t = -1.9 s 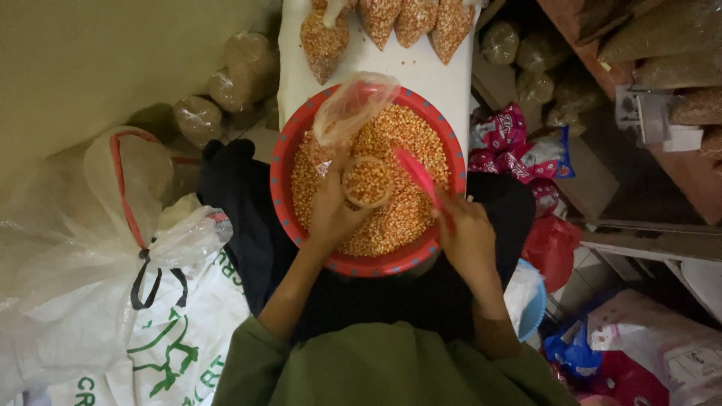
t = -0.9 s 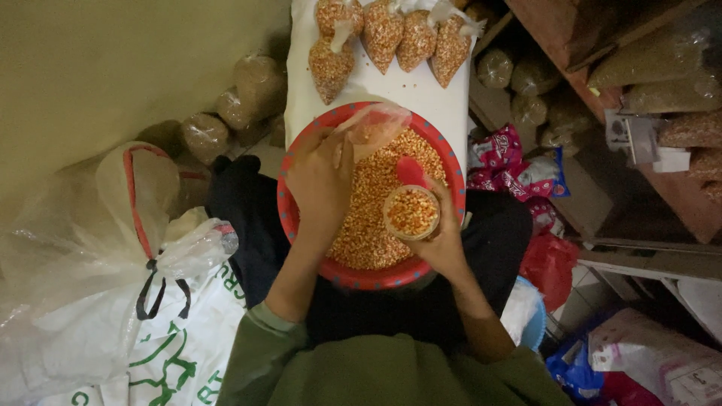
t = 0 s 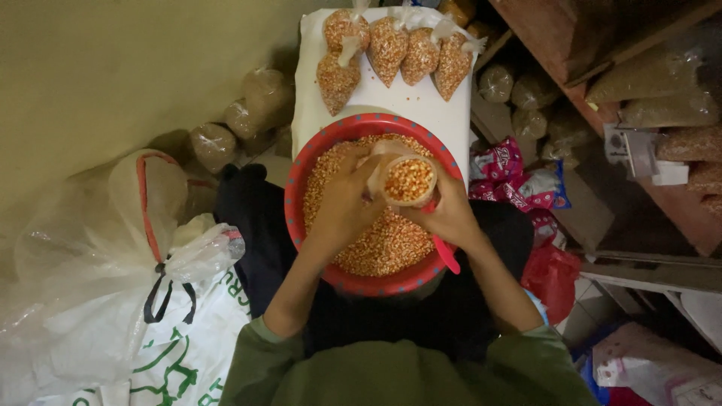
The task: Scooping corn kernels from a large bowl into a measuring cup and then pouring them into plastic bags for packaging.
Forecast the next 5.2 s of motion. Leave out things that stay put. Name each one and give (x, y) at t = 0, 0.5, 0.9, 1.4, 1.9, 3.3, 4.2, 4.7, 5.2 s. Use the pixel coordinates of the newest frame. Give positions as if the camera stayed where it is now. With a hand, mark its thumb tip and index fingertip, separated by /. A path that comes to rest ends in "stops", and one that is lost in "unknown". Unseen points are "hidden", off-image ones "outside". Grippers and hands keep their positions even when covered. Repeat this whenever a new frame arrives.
clear plastic measuring cup: (410, 183) (412, 174) (409, 171) (399, 168) (415, 155) (350, 192) (374, 205) (380, 204) (371, 203)
pink plastic scoop: (440, 245) (440, 245) (440, 245) (440, 245) (440, 245) (435, 192) (432, 194) (422, 202) (428, 194)
clear plastic bag: (382, 162) (386, 161) (381, 163) (377, 154) (371, 146) (390, 142) stops
left hand: (380, 196)/(383, 156) (384, 197)/(395, 154) (375, 192)/(388, 150) (376, 192)/(380, 143) (354, 170)/(356, 120) (370, 193)/(307, 160) (383, 211)/(364, 183) (395, 218)/(369, 169) (390, 218)/(367, 175)
right hand: (394, 209)/(410, 162) (405, 200)/(427, 159) (399, 199)/(423, 144) (397, 191)/(401, 146) (398, 178)/(423, 127) (443, 222)/(441, 202) (444, 222)/(443, 205) (437, 231)/(429, 209) (440, 217)/(431, 210)

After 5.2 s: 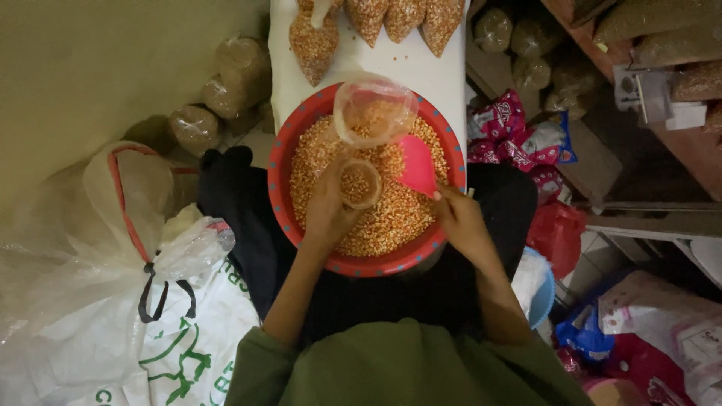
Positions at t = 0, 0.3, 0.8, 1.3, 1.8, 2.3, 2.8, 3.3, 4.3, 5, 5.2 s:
clear plastic measuring cup: (358, 184) (365, 187) (364, 187) (364, 188) (364, 187) (364, 187) (365, 188) (365, 187) (363, 192) (387, 200) (399, 212)
pink plastic scoop: (417, 170) (416, 172) (418, 170) (407, 174) (421, 167) (422, 171) (406, 174) (417, 168) (425, 168) (422, 214) (422, 214)
left hand: (380, 198)/(350, 154) (377, 204)/(350, 153) (373, 203)/(350, 152) (379, 202)/(354, 154) (377, 201)/(353, 169) (378, 202)/(351, 166) (379, 202)/(349, 160) (378, 207)/(339, 150) (381, 205)/(342, 156) (399, 226)/(337, 162) (410, 235)/(359, 154)
right hand: (434, 192)/(425, 185) (441, 202)/(433, 177) (441, 195)/(432, 181) (423, 199)/(418, 196) (441, 201)/(436, 175) (440, 199)/(428, 184) (422, 200)/(418, 191) (438, 199)/(435, 178) (449, 200)/(442, 174) (387, 232)/(394, 175) (397, 238)/(399, 183)

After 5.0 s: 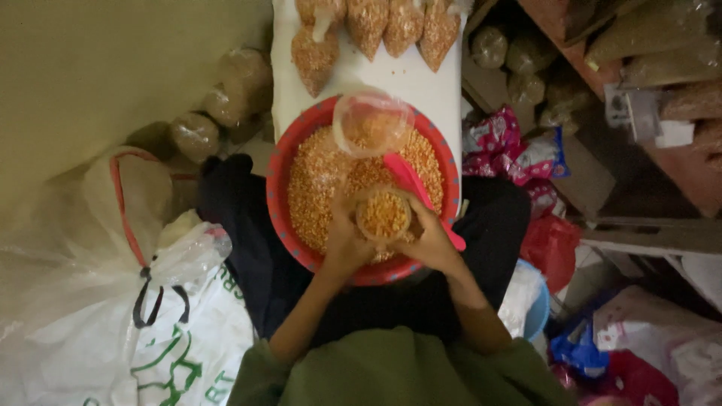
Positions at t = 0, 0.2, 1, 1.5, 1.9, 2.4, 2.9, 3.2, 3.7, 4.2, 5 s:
clear plastic measuring cup: (382, 214) (393, 226) (391, 161) (388, 160) (391, 157) (381, 151) (372, 156) (374, 152) (426, 192) (353, 210) (331, 198)
pink plastic scoop: (416, 189) (416, 189) (416, 189) (416, 189) (416, 189) (416, 189) (416, 189) (416, 189) (416, 189) (416, 189) (384, 219)
clear plastic bag: (369, 127) (369, 127) (364, 135) (361, 141) (363, 141) (357, 138) (351, 135) (351, 134) (385, 140) stops
left hand: (393, 240)/(335, 178) (404, 248)/(356, 170) (349, 153)/(363, 135) (352, 162)/(365, 134) (353, 163)/(361, 129) (349, 165)/(353, 125) (345, 166)/(345, 124) (346, 160)/(344, 121) (348, 180)/(326, 149) (369, 226)/(316, 167) (345, 210)/(301, 177)
right hand: (381, 246)/(390, 191) (392, 252)/(393, 199) (379, 195)/(388, 138) (380, 185)/(386, 136) (383, 185)/(399, 133) (383, 180)/(384, 121) (376, 184)/(375, 124) (377, 173)/(374, 133) (421, 212)/(460, 169) (397, 226)/(405, 190) (402, 231)/(405, 232)

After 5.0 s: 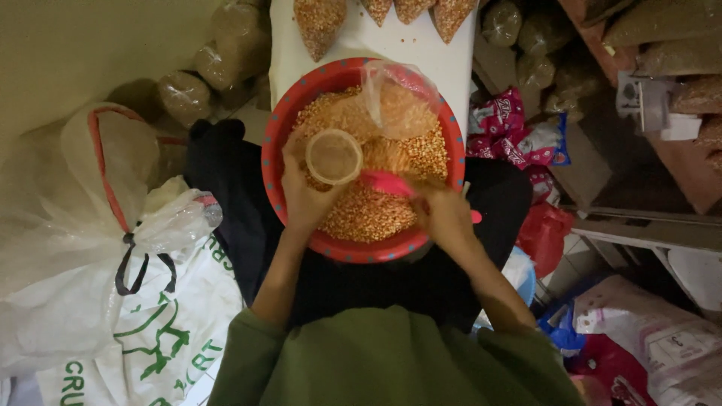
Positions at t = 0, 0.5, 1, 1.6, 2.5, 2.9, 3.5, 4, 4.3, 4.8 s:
clear plastic measuring cup: (334, 159) (360, 174) stops
pink plastic scoop: (394, 185) (419, 151) (422, 158) (413, 162) (415, 161) (414, 158) (405, 161) (406, 167) (403, 161) (403, 167)
left hand: (349, 173)/(302, 133) (376, 192)/(351, 154) (378, 192)/(355, 145) (381, 192)/(356, 138) (374, 192)/(355, 135) (376, 190)/(352, 134) (374, 190)/(354, 135) (382, 191)/(360, 135) stops
right hand: (406, 201)/(409, 202) (429, 182)/(430, 151) (438, 184)/(430, 158) (426, 197)/(425, 169) (428, 191)/(429, 161) (422, 186)/(423, 164) (417, 185)/(421, 158) (421, 195)/(416, 168) stops

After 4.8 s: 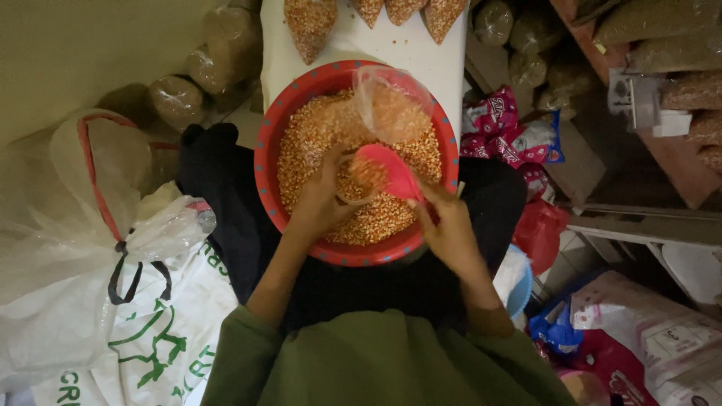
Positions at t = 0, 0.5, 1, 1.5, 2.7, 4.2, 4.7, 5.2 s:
clear plastic measuring cup: (355, 179) (355, 179) (357, 182) (376, 205) (448, 164) (415, 129) (415, 122) (402, 119)
pink plastic scoop: (394, 175) (407, 163) (412, 164) (412, 196) stops
clear plastic bag: (389, 106) (389, 106) (389, 106) (389, 106) (393, 111) (376, 112) (375, 117) (365, 114)
left hand: (372, 201)/(348, 140) (368, 199)/(346, 141) (369, 203)/(344, 142) (382, 236)/(342, 169) (387, 124)/(379, 112) (360, 128)/(388, 103) (364, 147)/(392, 110) (356, 136)/(383, 97)
right hand: (408, 202)/(408, 172) (415, 188)/(417, 166) (433, 195)/(431, 162) (366, 237)/(389, 177) (422, 200)/(459, 132) (406, 167)/(435, 97) (396, 155)/(428, 95) (382, 153)/(410, 87)

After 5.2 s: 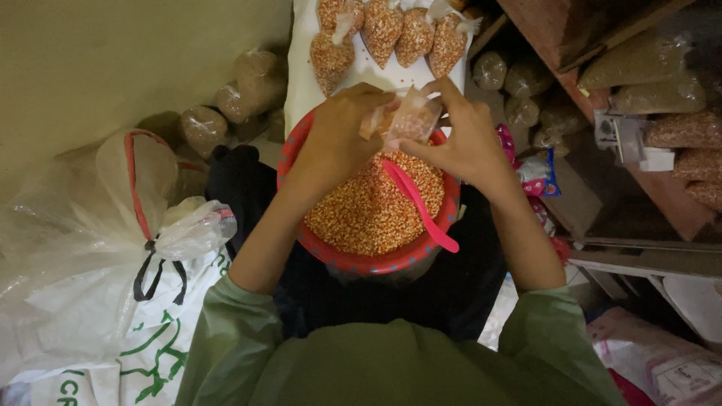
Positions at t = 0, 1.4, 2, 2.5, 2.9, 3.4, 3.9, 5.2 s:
clear plastic measuring cup: (413, 120) (395, 187) (371, 220) stops
clear plastic bag: (380, 122) (337, 107) (362, 142) (358, 133) (356, 113) (360, 135) (365, 131) (363, 139)
left hand: (374, 134)/(397, 103) (293, 67)/(307, 39) (369, 109)/(395, 97) (326, 75)/(349, 45) (379, 151)/(334, 83) (383, 116)/(381, 114) (404, 156)/(392, 156) (365, 126)/(352, 108)
right hand: (397, 145)/(420, 92) (392, 200)/(399, 168) (395, 130)/(393, 130) (397, 116)/(412, 128) (396, 92)/(409, 94) (367, 149)/(374, 113) (359, 157)/(347, 141) (357, 116)/(356, 114)

